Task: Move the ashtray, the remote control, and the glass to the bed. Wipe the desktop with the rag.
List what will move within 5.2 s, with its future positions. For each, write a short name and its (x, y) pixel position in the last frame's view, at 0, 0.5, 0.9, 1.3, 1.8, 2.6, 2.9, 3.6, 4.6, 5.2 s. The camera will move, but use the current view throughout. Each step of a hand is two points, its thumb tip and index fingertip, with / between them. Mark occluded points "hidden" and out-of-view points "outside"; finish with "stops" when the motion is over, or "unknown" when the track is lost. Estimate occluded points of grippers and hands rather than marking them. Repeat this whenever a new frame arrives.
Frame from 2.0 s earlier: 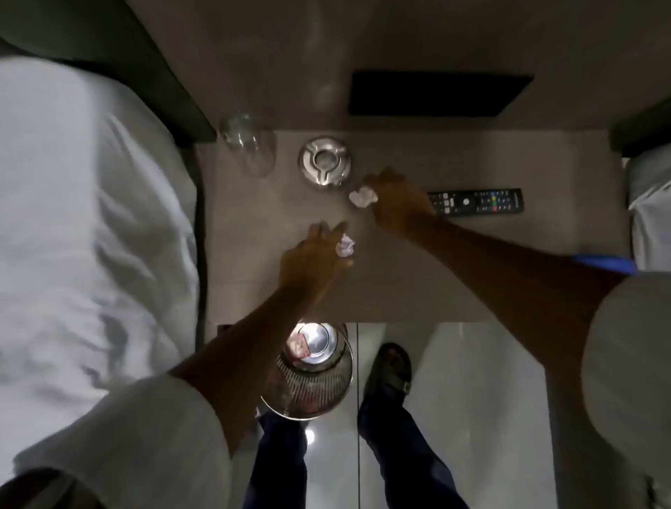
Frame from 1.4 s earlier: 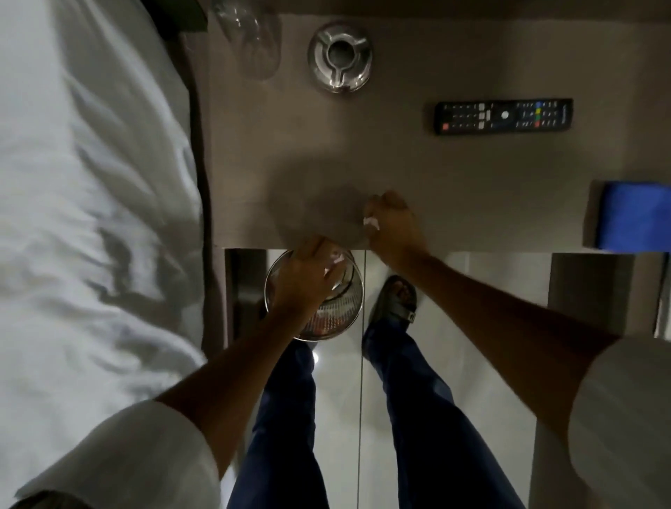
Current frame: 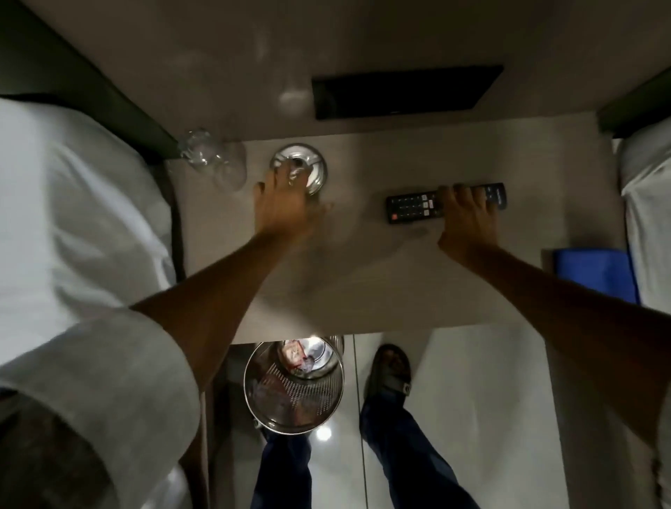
round steel ashtray: (299, 170) (315, 202) (193, 293) outside outside outside outside outside hidden hidden
black remote control: (445, 204) (424, 235) (305, 278) outside outside outside outside outside hidden hidden
clear drinking glass: (214, 158) (214, 158) (214, 158) (214, 158) (214, 158) (219, 193) (106, 191) outside hidden hidden
folded blue rag: (594, 274) (594, 274) (594, 274) (594, 274) (594, 274) (594, 274) (594, 274) (594, 274) (577, 266) (417, 281)
left hand: (327, 204)/(305, 170) (335, 223)/(288, 168) (228, 318)/(170, 270) outside outside (124, 281)/(134, 251) outside outside (395, 286)/(377, 252) (390, 285)/(375, 251)
right hand: (450, 239)/(446, 189) (442, 253)/(436, 222) (298, 312)/(321, 284) outside outside (203, 198)/(197, 166) (75, 224)/(82, 174) outside (579, 288)/(600, 260) (419, 309)/(428, 276)

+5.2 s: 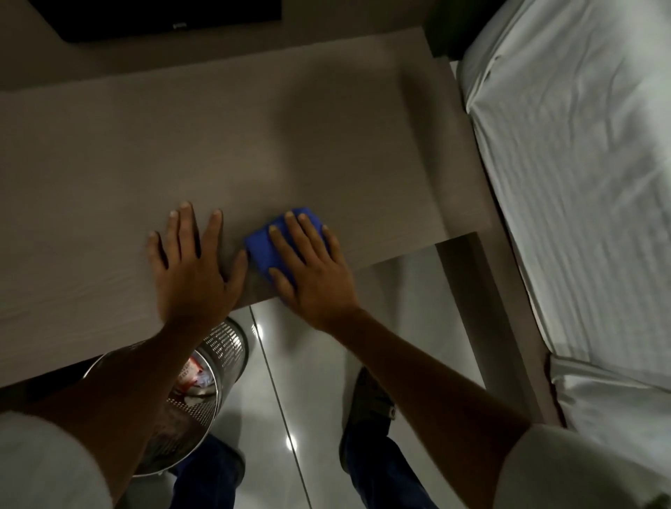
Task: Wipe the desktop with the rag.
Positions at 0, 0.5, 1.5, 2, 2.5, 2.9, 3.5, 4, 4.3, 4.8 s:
folded blue rag: (284, 244) (440, 179) (294, 143) (415, 85) (403, 39) (211, 75) outside (114, 175) outside (182, 262)
left hand: (238, 251)/(211, 213) (241, 251)/(209, 212) (240, 254)/(209, 216) (243, 253)/(209, 216) (242, 252)/(211, 215) (233, 254)/(212, 219) (61, 326)/(33, 285) (55, 326)/(28, 286) outside (27, 399)/outside
right hand: (276, 270)/(279, 229) (418, 187)/(442, 160) (288, 202)/(294, 163) (404, 108)/(428, 87) (403, 63)/(415, 44) (247, 101)/(250, 68) (33, 204)/(22, 167) (207, 191)/(222, 160) outside (245, 272)/(286, 229)

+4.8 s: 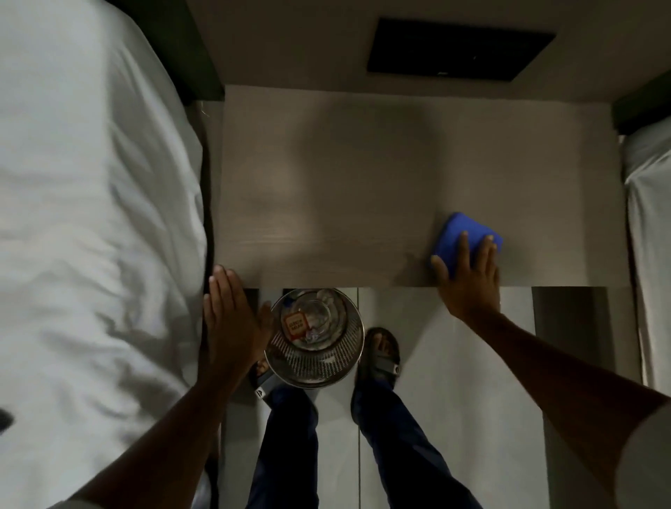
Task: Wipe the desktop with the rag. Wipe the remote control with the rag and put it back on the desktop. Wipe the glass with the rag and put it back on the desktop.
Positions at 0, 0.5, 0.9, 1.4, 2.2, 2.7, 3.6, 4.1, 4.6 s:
black remote control: outside outside outside outside (227, 234) (340, 242) (404, 208) stops
folded blue rag: (467, 244) (334, 275) (312, 312) (230, 294) (266, 346) (440, 282) (475, 242) (284, 243) (46, 226)
left hand: (269, 301)/(228, 273) (217, 348)/(223, 314) outside (11, 425)/outside (208, 240)/(256, 238) (329, 244)/(343, 243) (364, 201)/(352, 193) outside outside
right hand: (431, 261)/(465, 238) (335, 310)/(324, 270) (330, 294)/(307, 283) (249, 294)/(225, 282) (283, 389)/(246, 330) (445, 291)/(444, 263) (485, 244)/(486, 224) (300, 255)/(282, 209) (98, 275)/(41, 191)

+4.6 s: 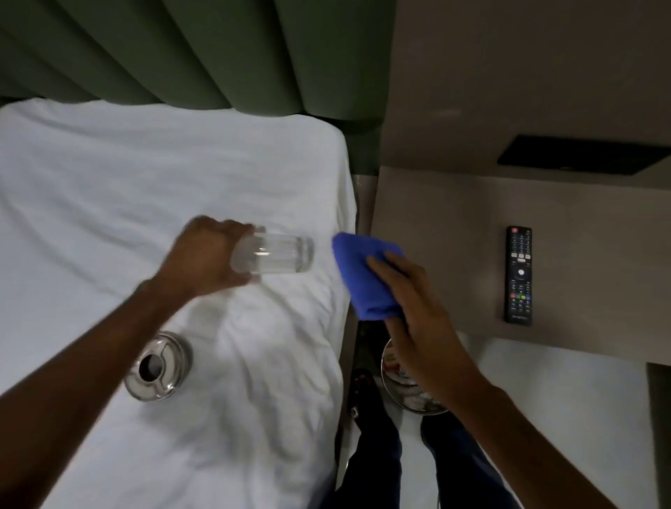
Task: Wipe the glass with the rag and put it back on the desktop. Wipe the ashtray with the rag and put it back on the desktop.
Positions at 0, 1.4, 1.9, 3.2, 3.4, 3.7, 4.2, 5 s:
round steel ashtray: (156, 366) (156, 366) hidden (172, 370) (195, 377) (299, 356) (389, 298) (475, 199)
clear drinking glass: (273, 254) (455, 273) (408, 188) (417, 176) stops
folded blue rag: (368, 275) (505, 233) (536, 265) (329, 334) (295, 333) (308, 320) (416, 271) (571, 306)
left hand: (252, 284)/(255, 232) (476, 294)/(455, 253) (425, 205)/(398, 183) (181, 338)/(152, 347) (195, 347)/(187, 350) (292, 336)/(310, 325) (362, 288)/(380, 281) (451, 210)/(452, 210)
right hand: (385, 303)/(372, 259) (517, 267)/(512, 230) (549, 270)/(539, 254) (327, 332)/(340, 322) (302, 348)/(308, 333) (313, 356)/(294, 313) (412, 303)/(400, 270) (587, 310)/(584, 306)

